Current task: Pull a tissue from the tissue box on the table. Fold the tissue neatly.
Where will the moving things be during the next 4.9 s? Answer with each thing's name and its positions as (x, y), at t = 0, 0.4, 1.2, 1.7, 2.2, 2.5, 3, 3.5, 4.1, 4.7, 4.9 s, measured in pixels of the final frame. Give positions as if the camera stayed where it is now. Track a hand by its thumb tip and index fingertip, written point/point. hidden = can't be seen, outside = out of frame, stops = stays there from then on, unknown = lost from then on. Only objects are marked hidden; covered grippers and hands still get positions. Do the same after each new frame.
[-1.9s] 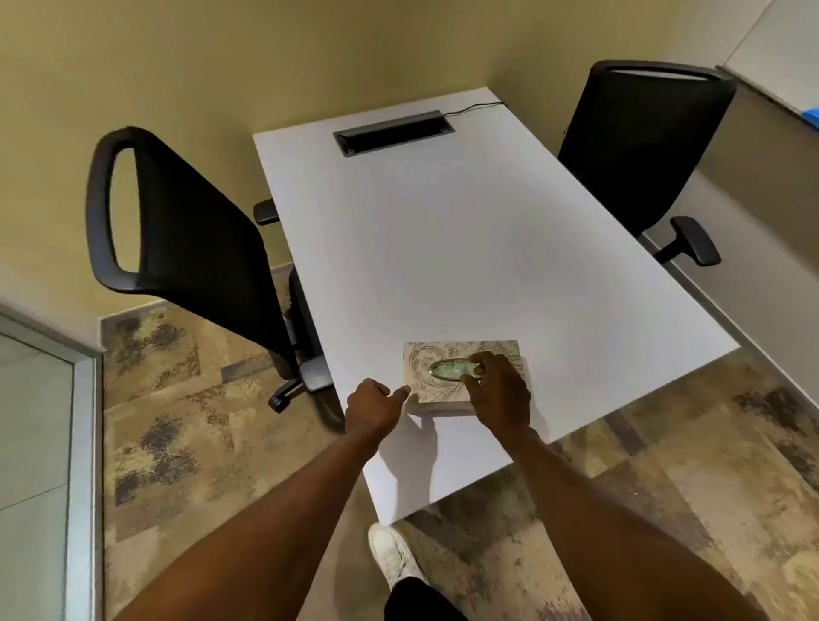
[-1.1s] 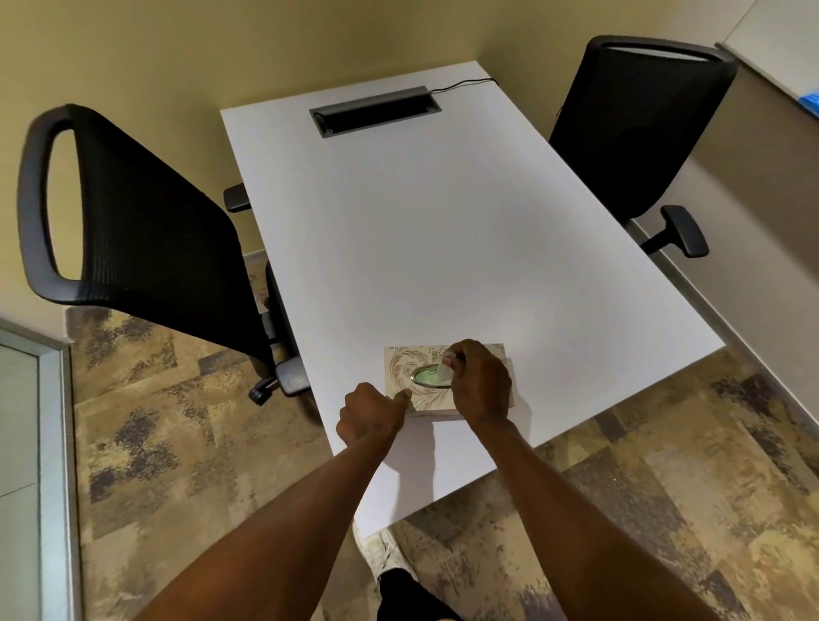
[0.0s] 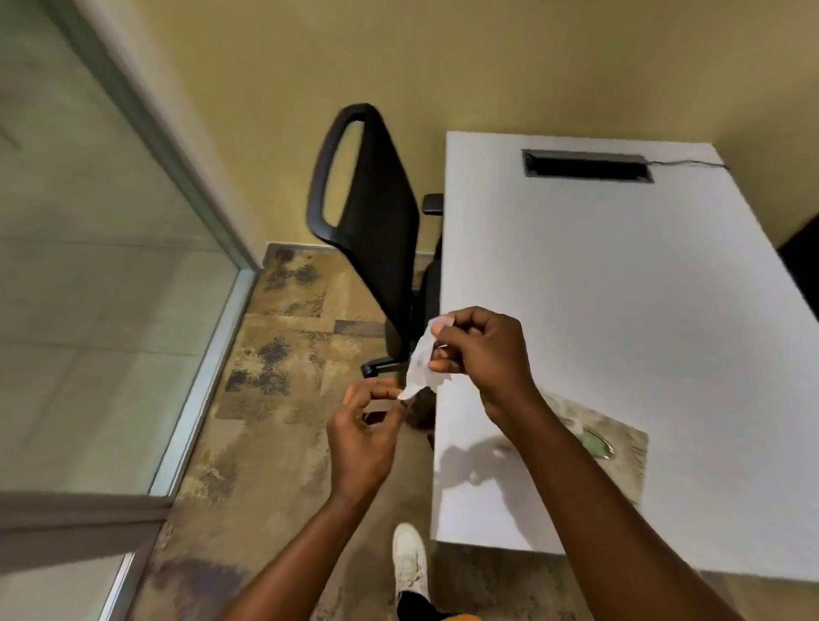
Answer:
white tissue: (424, 360) (246, 415) outside outside outside outside outside outside outside outside outside
left hand: (401, 402)/(400, 391) (225, 445)/(219, 444) outside outside outside outside outside outside outside outside outside
right hand: (438, 328)/(438, 325) (250, 364)/(256, 366) outside outside outside outside outside outside outside outside outside

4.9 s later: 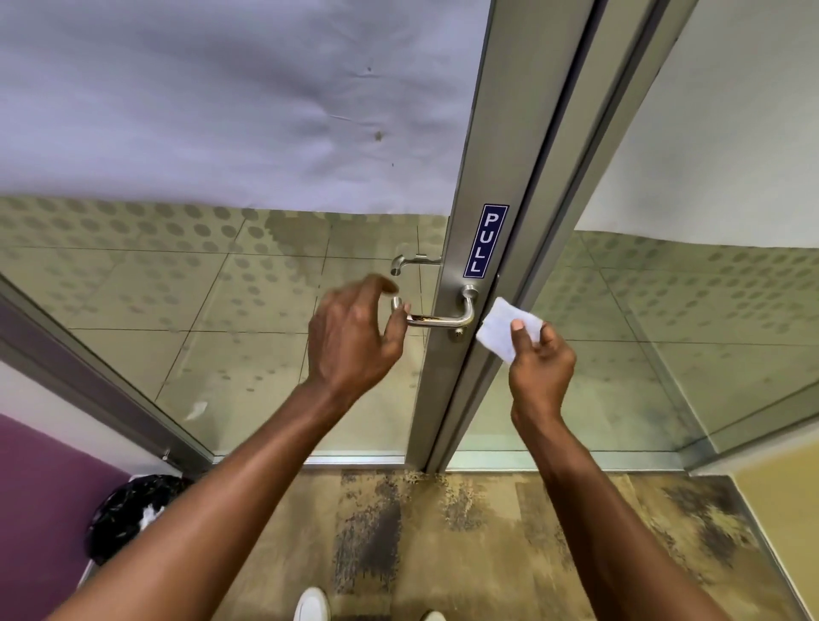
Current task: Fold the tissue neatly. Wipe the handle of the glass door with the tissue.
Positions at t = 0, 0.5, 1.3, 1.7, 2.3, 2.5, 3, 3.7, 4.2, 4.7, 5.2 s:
white tissue: (504, 328) (461, 314) (386, 311) (344, 349) (395, 380) (395, 392) (393, 412) (382, 435) (411, 418) (483, 322) (463, 322)
left hand: (399, 302)/(388, 292) (395, 214)/(350, 125) (389, 221)/(349, 127) (365, 229)/(347, 133) (368, 372)/(380, 378) (373, 398)/(376, 390) (369, 417)/(372, 417) (374, 408)/(387, 423) (398, 408)/(406, 411) (399, 294)/(386, 272) (389, 204)/(369, 117)
right hand: (520, 323)/(516, 326) (475, 333)/(463, 305) (400, 343)/(396, 303) (346, 341)/(337, 333) (407, 361)/(397, 354) (404, 369)/(405, 365) (407, 390)/(411, 385) (397, 437)/(379, 409) (423, 412)/(416, 400) (494, 319)/(492, 307) (471, 339)/(463, 311)

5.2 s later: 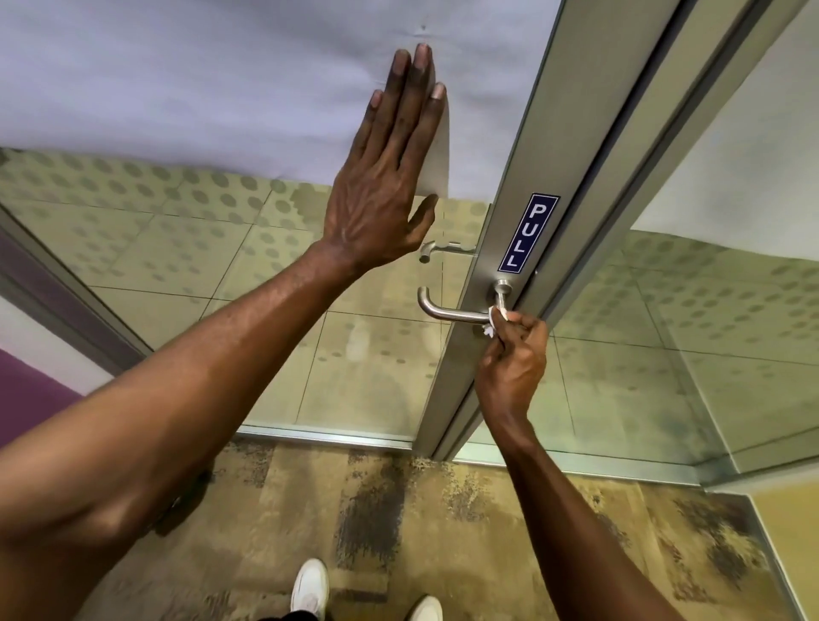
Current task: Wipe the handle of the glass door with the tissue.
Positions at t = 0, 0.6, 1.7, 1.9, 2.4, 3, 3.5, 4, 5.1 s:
white tissue: (494, 320) (421, 306) (501, 302) (499, 296) (489, 321) (421, 299) hidden hidden (516, 318)
left hand: (429, 186)/(417, 86) (420, 191)/(421, 82) (425, 203)/(423, 84) (426, 204)/(425, 87) (427, 205)/(425, 86) (421, 202)/(423, 84) (417, 201)/(426, 87) (419, 199)/(424, 87) (425, 201)/(423, 90)
right hand: (501, 339)/(495, 308) (429, 316)/(434, 311) (529, 319)/(503, 298) (526, 315)/(502, 294) (495, 337)/(493, 310) (429, 313)/(434, 313) (416, 256)/(423, 273) (426, 312)/(437, 315) (507, 313)/(512, 315)

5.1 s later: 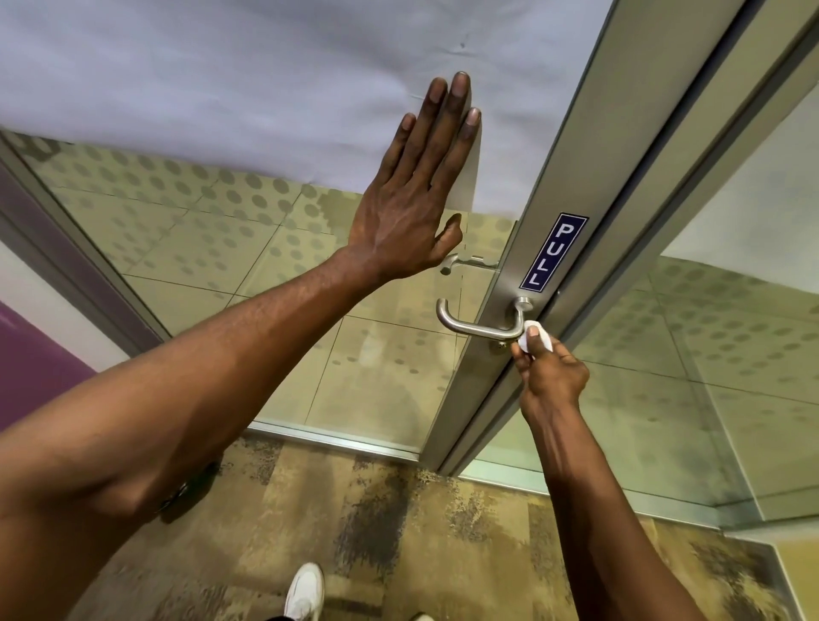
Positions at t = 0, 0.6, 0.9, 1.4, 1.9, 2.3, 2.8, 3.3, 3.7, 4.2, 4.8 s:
white tissue: (535, 337) (501, 351) (522, 339) (537, 345) (532, 336) (527, 323) (491, 349) (478, 343) (418, 321) (488, 337) (469, 324)
right hand: (525, 331)/(530, 334) (502, 355)/(495, 347) (524, 348)/(518, 331) (535, 354)/(545, 343) (544, 351)/(541, 338) (528, 329)/(538, 320) (498, 357)/(508, 352) (477, 350)/(485, 348) (420, 337)/(429, 328) (508, 345)/(501, 327) (458, 316)/(443, 309)

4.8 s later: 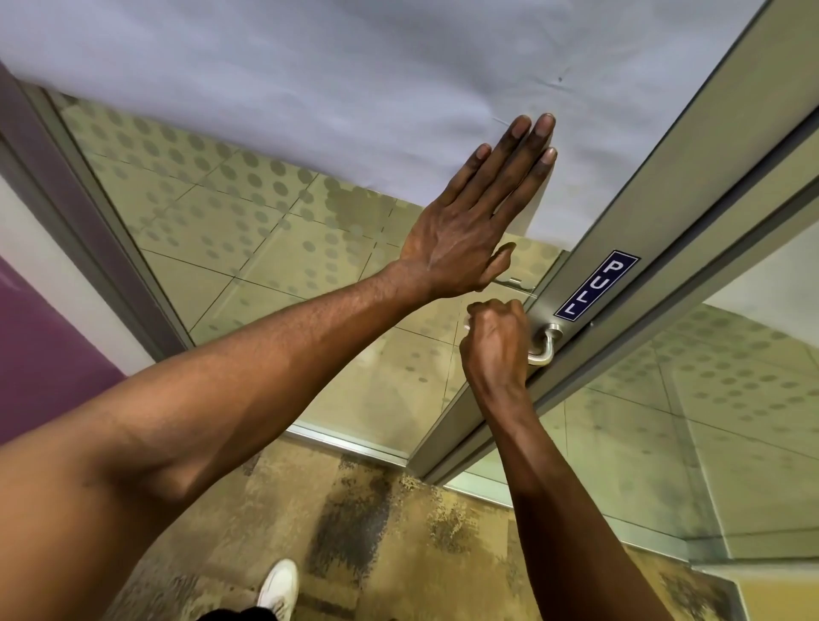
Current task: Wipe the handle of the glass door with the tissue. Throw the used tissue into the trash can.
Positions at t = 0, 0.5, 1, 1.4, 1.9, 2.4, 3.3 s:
white tissue: (501, 345) (487, 333) (547, 342) (550, 364) (482, 355) (425, 321) hidden
left hand: (509, 240)/(538, 142) (504, 238)/(536, 143) (496, 237)/(536, 144) (465, 239)/(532, 164) (359, 283)/(412, 228) (294, 386)/(289, 376) (54, 513)/(70, 514)
right hand: (492, 336)/(477, 327) (499, 369)/(491, 340) (572, 378)/(554, 347) (550, 372)/(563, 358) (479, 356)/(495, 359) (430, 344)/(436, 332) (124, 413)/(126, 407)

